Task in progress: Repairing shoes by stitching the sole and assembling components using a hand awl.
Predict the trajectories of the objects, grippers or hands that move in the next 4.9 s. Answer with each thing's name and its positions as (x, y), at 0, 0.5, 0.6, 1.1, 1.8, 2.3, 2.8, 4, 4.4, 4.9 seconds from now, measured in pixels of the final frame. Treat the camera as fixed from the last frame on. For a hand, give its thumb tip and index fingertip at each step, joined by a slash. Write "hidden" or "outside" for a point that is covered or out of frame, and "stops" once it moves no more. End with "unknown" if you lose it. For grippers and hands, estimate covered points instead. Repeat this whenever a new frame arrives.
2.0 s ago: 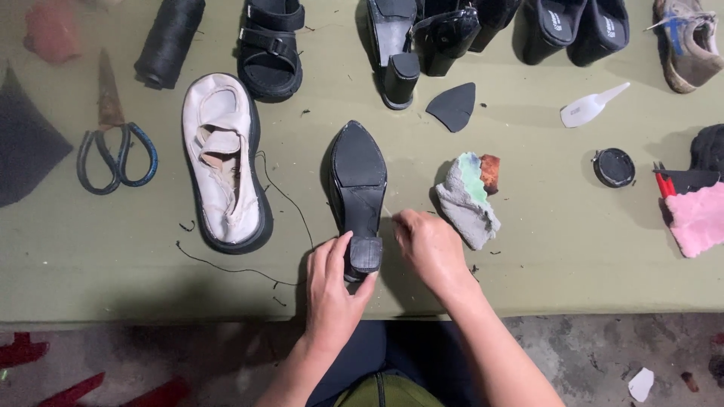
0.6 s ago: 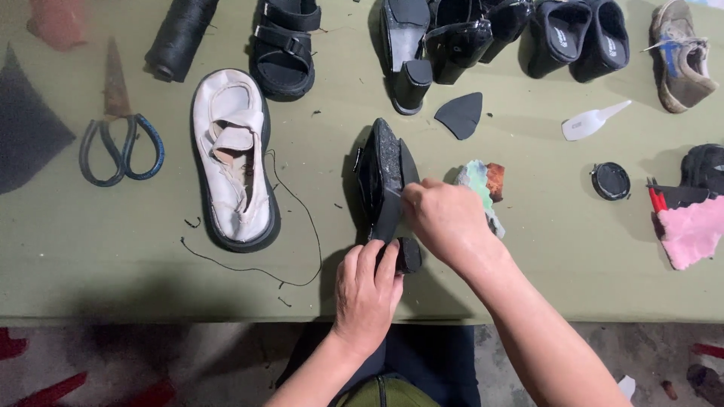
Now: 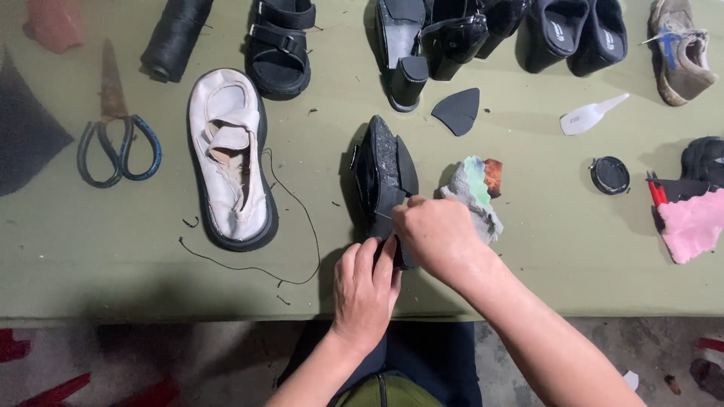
wooden-handled awl: (391, 218) (391, 213) (398, 214) (435, 215) (403, 212) (412, 264) (405, 268) (443, 235) (525, 214) (528, 213)
left hand: (391, 265)/(391, 240) (391, 265)/(388, 240) (389, 265)/(387, 242) (390, 264)/(390, 247) (384, 267)/(378, 245) (382, 265)/(363, 238) stops
right hand: (415, 227)/(413, 229) (416, 218)/(413, 226) (414, 224)/(409, 231) (404, 224)/(407, 233) (404, 212)/(414, 216) (413, 266)/(413, 264) (408, 272)/(406, 266) (441, 251)/(443, 241) (512, 207)/(519, 200) (498, 182)/(509, 166)

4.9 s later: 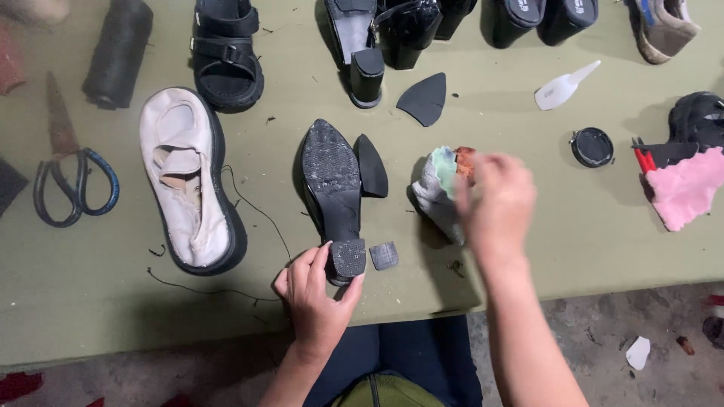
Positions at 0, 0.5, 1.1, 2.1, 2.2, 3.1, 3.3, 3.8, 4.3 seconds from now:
black pointed block-heel shoe: (335, 201) (330, 202) (319, 206) (325, 204) stops
black pointed forefoot sole pad: (371, 167) (368, 162) (312, 150) (315, 157) stops
small black square heel pad: (384, 256) (384, 256) (384, 256) (384, 256) (384, 256) (352, 252) (343, 255) stops
right hand: (463, 175)/(471, 158) (376, 193)/(385, 190) (327, 163)/(336, 178) (331, 162)/(346, 177) (379, 144)/(379, 149) (370, 257)/(363, 245) (356, 257)/(339, 253) (355, 275)/(359, 247) (357, 277)/(357, 256)

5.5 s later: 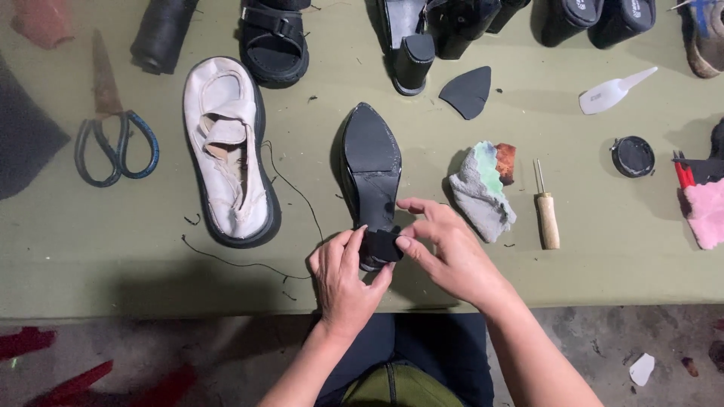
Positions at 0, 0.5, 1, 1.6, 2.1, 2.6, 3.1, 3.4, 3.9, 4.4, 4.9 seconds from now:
black pointed block-heel shoe: (372, 187) (375, 186) (378, 186) (374, 183) (375, 183) (365, 182) (357, 187) (361, 185) (362, 185) (373, 187) (381, 191)
wooden-handled awl: (545, 206) (545, 206) (545, 206) (545, 206) (545, 206) (545, 206) (545, 206) (545, 206) (545, 206) (556, 200) (414, 126)
grey and mint-green rag: (482, 191) (482, 191) (474, 179) (401, 201) (406, 117) (425, 206) (387, 191) (433, 178) (452, 212) stops
left hand: (388, 264)/(363, 226) (387, 259)/(365, 230) (391, 256)/(376, 243) (386, 255)/(380, 241) (385, 255)/(378, 244) (386, 254)/(381, 242) (388, 257)/(381, 244) (385, 256)/(380, 244) (383, 256)/(379, 247) (389, 262)/(387, 252) (386, 267)/(386, 254)
right hand: (399, 242)/(405, 249) (394, 237)/(414, 221) (475, 210)/(475, 166) (406, 219)/(397, 198) (405, 124)/(401, 104) (429, 207)/(414, 202) (403, 211)/(381, 201) (448, 209)/(431, 181) (467, 208)/(474, 185) (551, 213)/(559, 205) (402, 137)/(409, 116)

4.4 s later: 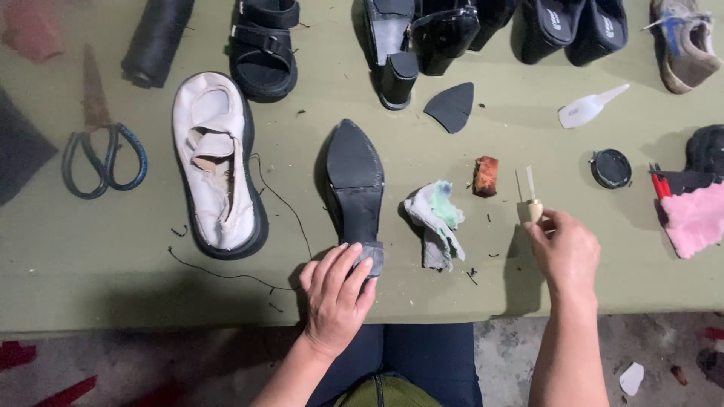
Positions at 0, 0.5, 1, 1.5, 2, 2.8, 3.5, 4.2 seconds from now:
black pointed block-heel shoe: (355, 199) (363, 202) (358, 202) (364, 202) (364, 198) (360, 199) (365, 204) (369, 205)
wooden-handled awl: (535, 210) (390, 139) (363, 125) (396, 121) (391, 119) (373, 153) (392, 156) (399, 165)
left hand: (371, 273)/(368, 262) (368, 277)/(368, 264) (367, 276)/(366, 263) (371, 273)/(371, 262) (374, 272)/(373, 260) (378, 269)/(374, 258) (395, 280)/(381, 250) (396, 272)/(382, 248)
right hand: (530, 223)/(538, 215) (380, 151)/(386, 130) (351, 143)/(366, 129) (384, 136)/(397, 133) (382, 125)/(384, 107) (363, 162)/(366, 140) (383, 165)/(384, 144) (389, 171)/(390, 153)

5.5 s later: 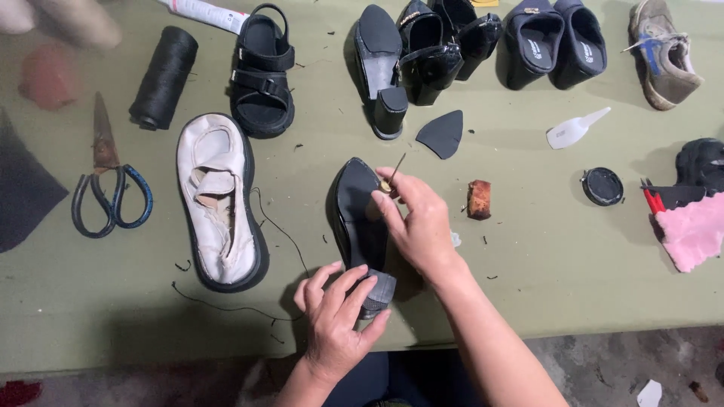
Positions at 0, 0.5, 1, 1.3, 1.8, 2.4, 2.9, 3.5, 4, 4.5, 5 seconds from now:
wooden-handled awl: (385, 188) (360, 164) (397, 175) (393, 173) (383, 178) (405, 162) (423, 165) (401, 145) (372, 126) stops
left hand: (387, 306)/(374, 282) (380, 307)/(366, 284) (355, 266)/(348, 240) (352, 224)/(351, 205) (351, 223)/(348, 204) (356, 217)/(352, 203) stops
right hand: (378, 194)/(381, 172) (354, 168)/(357, 144) (392, 186)/(396, 151) (383, 186)/(392, 157) (374, 190)/(382, 157) (396, 174)/(406, 140) (407, 176)/(423, 140) (388, 152)/(397, 120) (366, 137)/(374, 110) (361, 134)/(375, 114) (366, 138)/(380, 113)

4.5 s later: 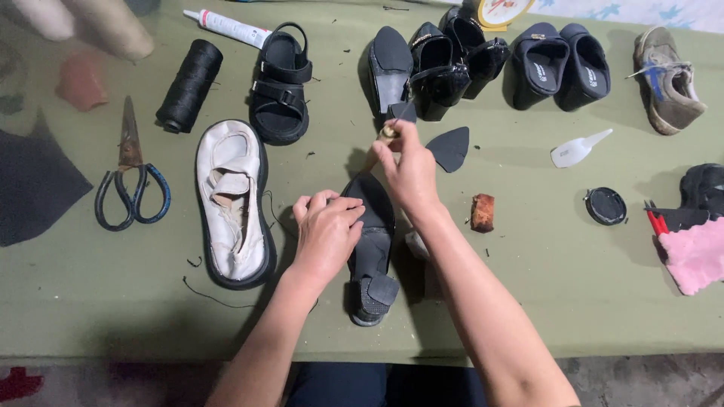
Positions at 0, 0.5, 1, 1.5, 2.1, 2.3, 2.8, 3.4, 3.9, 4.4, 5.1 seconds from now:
wooden-handled awl: (386, 136) (389, 137) (422, 177) (373, 197) (387, 187) (399, 196) (409, 196) (362, 181) (372, 146) (415, 171) (535, 234)
left hand: (364, 222)/(360, 210) (362, 221)/(360, 208) (358, 224)/(360, 209) (335, 206)/(351, 169) (326, 204)/(341, 162) (332, 207)/(348, 169) (336, 210)/(353, 174) (305, 222)/(308, 192) (314, 247)/(310, 223) (348, 270)/(331, 247) (383, 238)/(375, 208)
right hand: (374, 144)/(388, 125) (379, 147)/(393, 124) (411, 183)/(429, 170) (360, 211)/(373, 188) (370, 198)/(390, 173) (384, 206)/(398, 182) (396, 208)/(409, 181) (352, 191)/(358, 169) (363, 156)/(370, 134) (407, 179)/(416, 160) (526, 242)/(542, 217)

